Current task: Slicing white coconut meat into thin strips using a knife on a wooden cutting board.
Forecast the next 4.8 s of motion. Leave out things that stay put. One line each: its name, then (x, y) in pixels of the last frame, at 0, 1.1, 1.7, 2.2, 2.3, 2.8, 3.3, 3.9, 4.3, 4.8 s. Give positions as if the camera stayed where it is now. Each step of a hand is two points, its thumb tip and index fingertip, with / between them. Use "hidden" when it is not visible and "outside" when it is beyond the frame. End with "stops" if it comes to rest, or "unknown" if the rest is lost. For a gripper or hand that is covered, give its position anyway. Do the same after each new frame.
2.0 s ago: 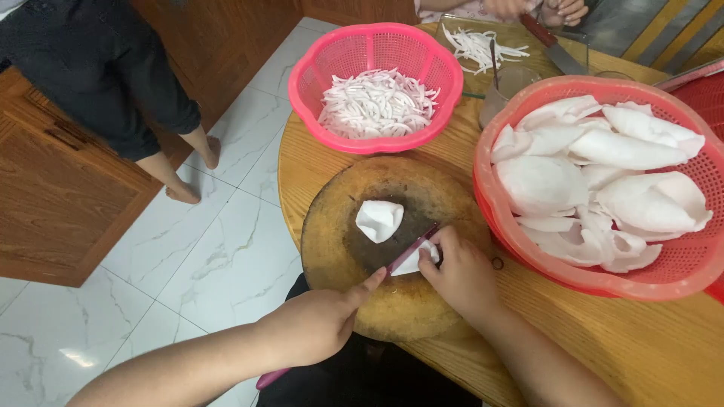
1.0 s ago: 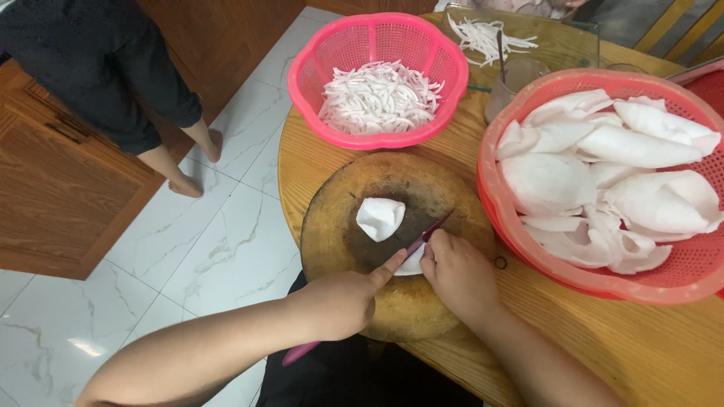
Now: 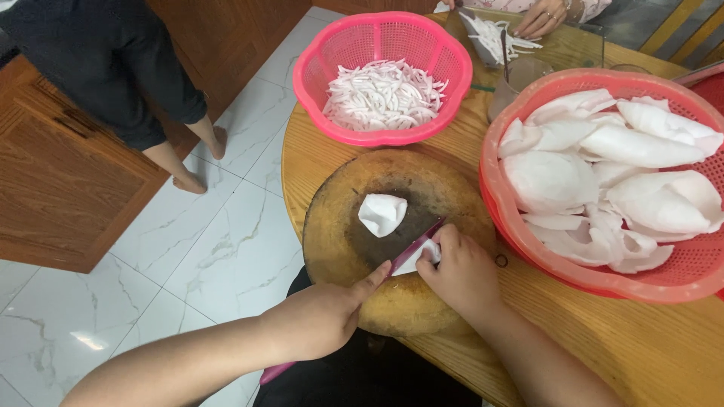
purple knife: (385, 274) (384, 270) (386, 276) (384, 277) (386, 277) (397, 265) (390, 270) (391, 281) (393, 278) (403, 269)
left hand: (347, 309)/(388, 260) (358, 297)/(394, 245) (351, 310)/(396, 258) (352, 317)/(387, 267) (346, 319)/(387, 266) (369, 298)/(410, 247) (358, 304)/(396, 251) (365, 320)/(395, 266) (364, 321)/(398, 263) (387, 286)/(405, 246)

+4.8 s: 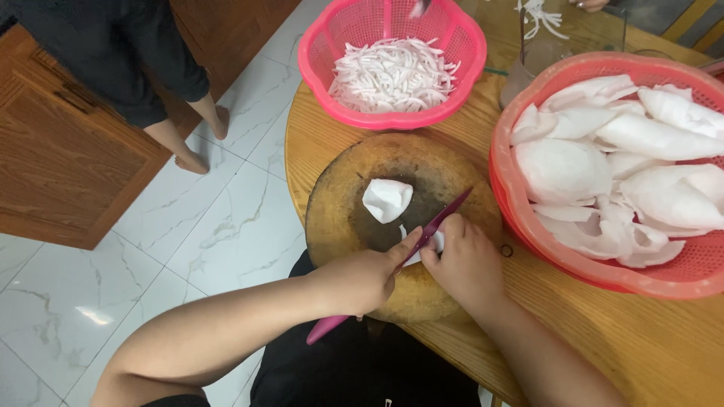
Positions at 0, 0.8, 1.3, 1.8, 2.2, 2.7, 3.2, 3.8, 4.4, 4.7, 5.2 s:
purple knife: (405, 256) (398, 267) (397, 263) (401, 262) (395, 266) (395, 269) (401, 263) (389, 265) (399, 266) (397, 268) (410, 258)
left hand: (388, 272)/(407, 232) (368, 300)/(408, 252) (368, 300)/(407, 246) (377, 303)/(408, 247) (367, 304)/(403, 255) (364, 312)/(400, 259) (372, 304)/(414, 251) (375, 283)/(395, 242) (369, 306)/(406, 252) (369, 309)/(404, 256) (386, 293)/(424, 240)

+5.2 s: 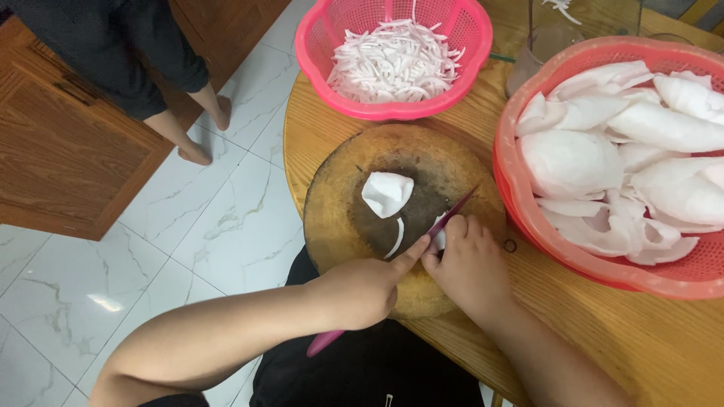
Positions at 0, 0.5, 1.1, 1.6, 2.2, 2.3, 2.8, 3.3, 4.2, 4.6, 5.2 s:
purple knife: (409, 254) (394, 255) (404, 264) (404, 265) (415, 249) (406, 255) (407, 263) (404, 266) (404, 262) (404, 263) (411, 260)
left hand: (385, 290)/(424, 235) (378, 276)/(400, 232) (377, 307)/(413, 249) (375, 310)/(411, 252) (398, 280)/(423, 233) (387, 280)/(411, 234) (378, 303)/(418, 248) (374, 310)/(412, 255) (370, 306)/(414, 248) (371, 307)/(412, 250) (374, 308)/(422, 244)

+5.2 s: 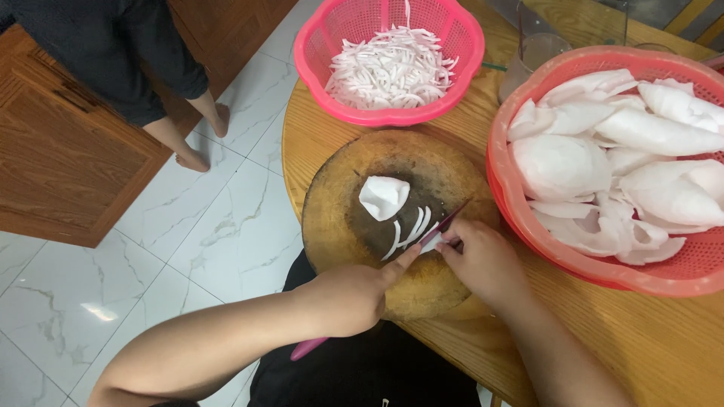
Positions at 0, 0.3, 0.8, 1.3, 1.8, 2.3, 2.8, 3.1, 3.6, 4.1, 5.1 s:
purple knife: (406, 259) (412, 251) (407, 256) (406, 259) (412, 253) (388, 244) (405, 254) (396, 242) (362, 218) (326, 208) (327, 210)
small bunch of coconut strips: hidden hidden hidden hidden hidden hidden (439, 251) (436, 238) (453, 232) (417, 63) hidden
left hand: (371, 306)/(417, 243) (385, 284)/(415, 235) (379, 296)/(418, 239) (374, 304)/(414, 247) (395, 280)/(417, 235) (375, 263)/(395, 211) (391, 269)/(414, 218) (388, 256)/(402, 204) (357, 233)/(350, 182) (329, 220)/(303, 178) (331, 229)/(308, 179)
right hand: (440, 247)/(445, 247) (440, 249)/(443, 241) (439, 247)/(443, 246) (439, 247)/(445, 247) (441, 249)/(442, 243) (443, 233)/(445, 215) (449, 213)/(441, 195) (440, 219)/(434, 200) (455, 214)/(451, 191) (422, 39)/(432, 14) (404, 227)/(415, 210)

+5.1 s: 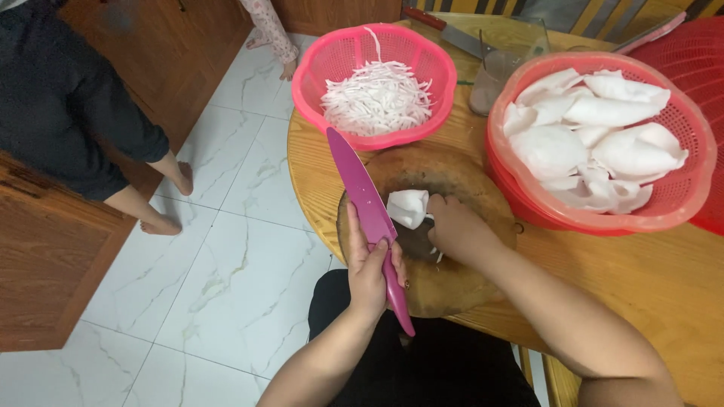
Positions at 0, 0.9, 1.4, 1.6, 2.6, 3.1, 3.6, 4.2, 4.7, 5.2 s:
purple knife: (376, 226) (377, 226) (380, 226) (379, 227) (377, 226) (379, 227) (374, 226) (419, 243) (421, 248) (419, 252)
curled coconut piece: (407, 208) (407, 208) (407, 208) (407, 208) (412, 206) (409, 201) (457, 238) (457, 244) stops
single thin coconut strip: hidden (447, 246) (444, 251) (432, 209) hidden hidden hidden hidden hidden hidden
left hand: (384, 242)/(350, 203) (386, 241)/(351, 203) (387, 241)/(353, 202) (387, 240)/(350, 203) (385, 237)/(346, 202) (387, 237)/(347, 200) (383, 238)/(342, 201) (410, 269)/(416, 218) (403, 288)/(427, 240) (400, 292)/(427, 245)
right hand: (434, 229)/(437, 212) (401, 103)/(407, 72) (459, 246)/(460, 249) (457, 210)/(457, 209) (427, 223)/(397, 195) (408, 181)/(411, 191) (447, 211)/(459, 226) (460, 217)/(465, 220) (454, 219)/(457, 213) (454, 220)/(456, 215)

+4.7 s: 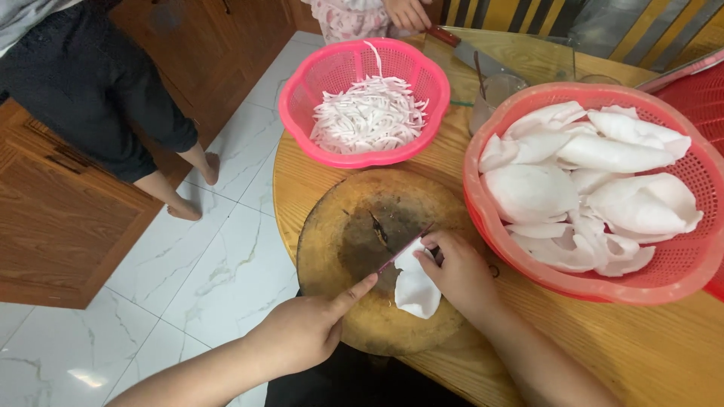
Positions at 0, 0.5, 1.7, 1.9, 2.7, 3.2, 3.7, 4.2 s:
purple knife: (364, 283) (362, 287) (371, 279) (368, 281) (379, 276) (376, 277) (377, 282) (379, 276)
left hand: (336, 323)/(373, 275) (331, 326)/(374, 280) (338, 316)/(382, 267) (335, 320)/(381, 271) (350, 304)/(394, 257) (344, 315)/(387, 264) (342, 323)/(386, 270) (351, 309)/(391, 259)
right hand: (417, 254)/(423, 248) (417, 256)/(422, 249) (418, 258)/(423, 253) (419, 260)/(424, 252) (430, 281)/(429, 263) stops

